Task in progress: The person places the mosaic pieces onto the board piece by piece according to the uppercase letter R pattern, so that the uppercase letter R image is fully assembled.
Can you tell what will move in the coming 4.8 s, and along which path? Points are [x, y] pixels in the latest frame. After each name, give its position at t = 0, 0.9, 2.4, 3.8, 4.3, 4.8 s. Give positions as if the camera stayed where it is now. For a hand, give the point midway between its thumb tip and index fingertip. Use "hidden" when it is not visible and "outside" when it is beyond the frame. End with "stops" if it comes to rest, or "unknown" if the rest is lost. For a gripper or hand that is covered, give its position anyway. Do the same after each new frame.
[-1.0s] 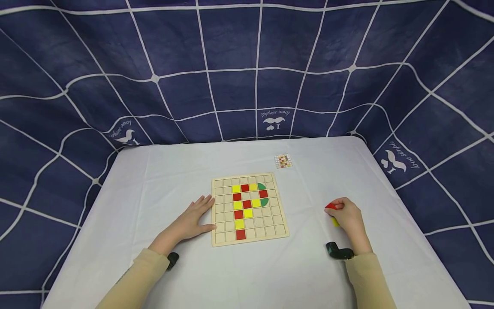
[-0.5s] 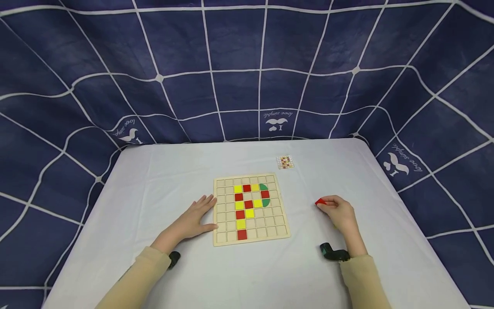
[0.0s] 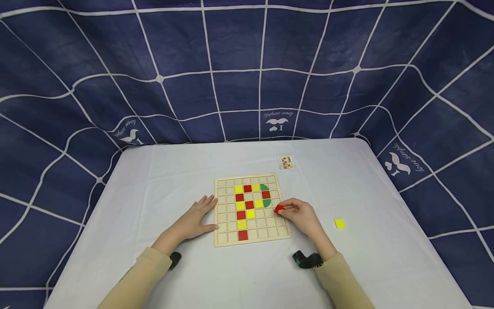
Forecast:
red square mosaic tile: [279, 209] [261, 222] stops
yellow square mosaic tile: [340, 224] [340, 224] [340, 224] [339, 221] [327, 216] [292, 212]
right hand: [277, 212] [257, 224] [327, 208] [340, 224] [324, 219] [288, 215]

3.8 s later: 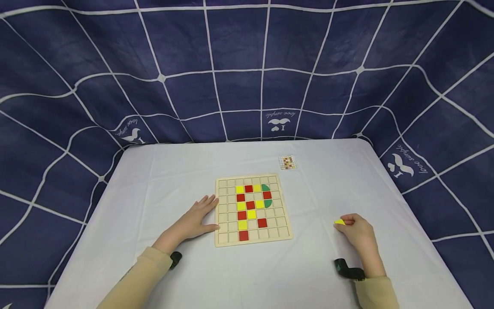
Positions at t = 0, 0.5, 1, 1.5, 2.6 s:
yellow square mosaic tile: [340, 222] [329, 217] [293, 213] [277, 224] hidden
right hand: [341, 226] [326, 220] [289, 216] [272, 225] unknown

